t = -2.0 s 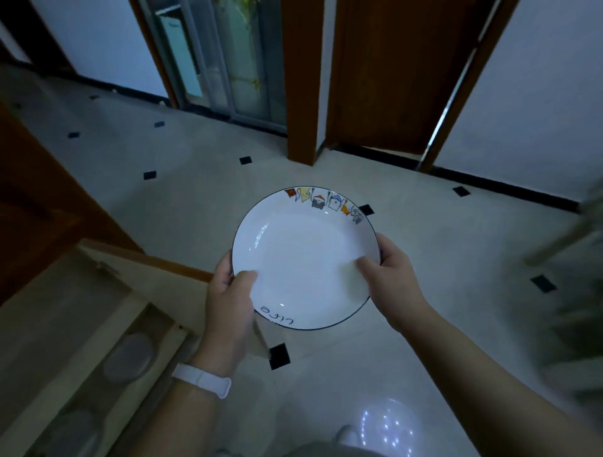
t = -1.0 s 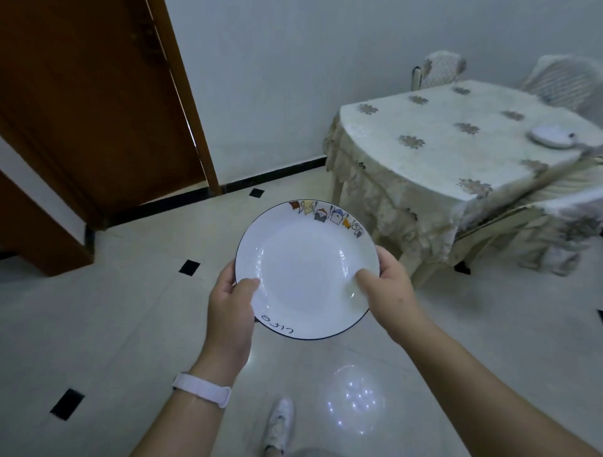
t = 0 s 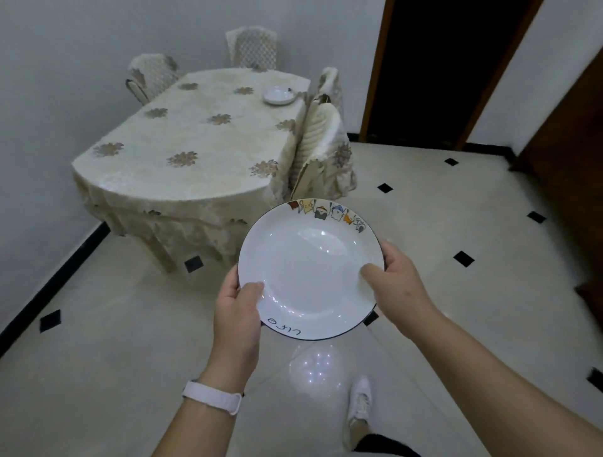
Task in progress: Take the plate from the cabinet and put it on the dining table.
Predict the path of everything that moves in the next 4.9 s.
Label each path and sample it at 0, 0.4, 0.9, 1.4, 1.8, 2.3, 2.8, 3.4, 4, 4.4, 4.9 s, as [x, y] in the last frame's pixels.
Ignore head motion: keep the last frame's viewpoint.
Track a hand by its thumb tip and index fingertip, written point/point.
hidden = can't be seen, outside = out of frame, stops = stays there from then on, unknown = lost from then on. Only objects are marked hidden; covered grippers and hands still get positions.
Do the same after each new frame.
white plate with cartoon cats: [311, 269] [388, 202] [437, 164] [428, 132] [417, 95] [400, 87] [393, 59] [337, 67] [287, 74] [268, 93] [259, 123]
left hand: [261, 286]/[265, 259] [344, 210]/[349, 190] [399, 167]/[406, 148] [396, 134]/[404, 120] [389, 97]/[398, 81] [378, 89]/[382, 80] [375, 61]/[379, 50] [327, 70]/[321, 64] [277, 83]/[273, 75] [263, 102]/[257, 92] [259, 129]/[250, 121]
right hand: [367, 273]/[349, 246] [435, 209]/[420, 191] [475, 174]/[469, 156] [460, 140]/[454, 126] [445, 102]/[441, 89] [423, 91]/[418, 81] [410, 63]/[406, 56] [352, 68]/[344, 59] [300, 69]/[292, 66] [276, 89]/[269, 87] [266, 118]/[257, 119]

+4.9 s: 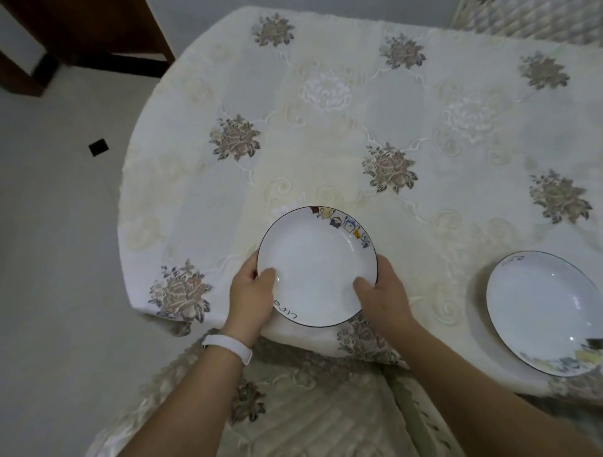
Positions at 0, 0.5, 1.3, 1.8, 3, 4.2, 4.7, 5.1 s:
left hand: [271, 271]/[278, 245] [273, 266]/[273, 255] [266, 287]/[265, 264] [261, 413]/[252, 364] outside unknown
right hand: [359, 281]/[362, 256] [355, 271]/[359, 251] [375, 288]/[377, 266] [360, 389]/[356, 345] outside unknown

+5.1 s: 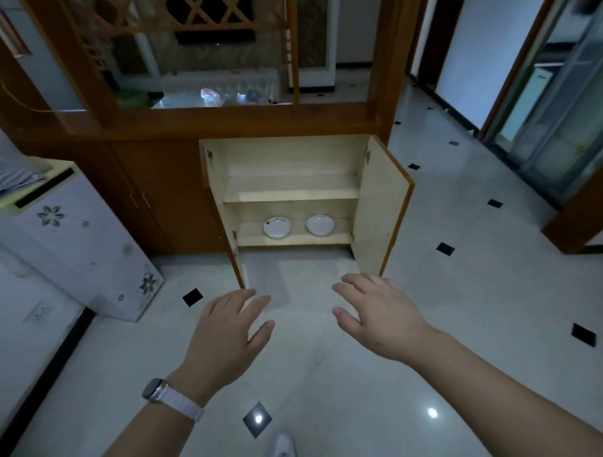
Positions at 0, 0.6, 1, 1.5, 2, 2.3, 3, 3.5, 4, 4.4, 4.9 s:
left hand: [269, 322]/[266, 303] [252, 229]/[253, 222] [273, 196]/[270, 191] [303, 158]/[300, 158] [303, 179]/[302, 180] [305, 209]/[304, 210] [307, 226]/[304, 230] [309, 224]/[307, 226] [309, 225]/[308, 226] [310, 227]/[309, 226] [314, 230]/[315, 225]
right hand: [336, 309]/[336, 290] [294, 217]/[302, 215] [302, 187]/[307, 192] [323, 148]/[322, 155] [320, 173]/[324, 179] [322, 204]/[325, 208] [329, 234]/[332, 233] [331, 229]/[335, 230] [329, 228]/[332, 229] [332, 232]/[333, 229] [334, 238]/[337, 234]

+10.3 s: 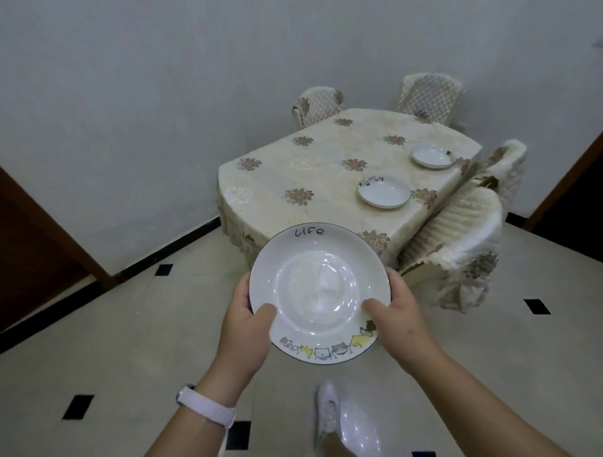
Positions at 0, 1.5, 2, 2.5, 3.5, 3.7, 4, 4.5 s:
white plate with cartoon cats: [319, 293] [273, 141] [260, 137] [272, 137] [284, 151] [283, 149] stops
left hand: [272, 312]/[277, 272] [250, 143]/[257, 128] [241, 139]/[248, 126] [256, 136]/[261, 130] [270, 152]/[268, 151] [267, 148]/[267, 146] [261, 136]/[263, 133] [256, 132]/[264, 131]
right hand: [370, 306]/[362, 274] [296, 154]/[299, 142] [278, 146]/[283, 139] [287, 146]/[294, 141] [295, 156]/[301, 154] [295, 155]/[301, 154] [297, 147]/[301, 149] [278, 135]/[288, 138]

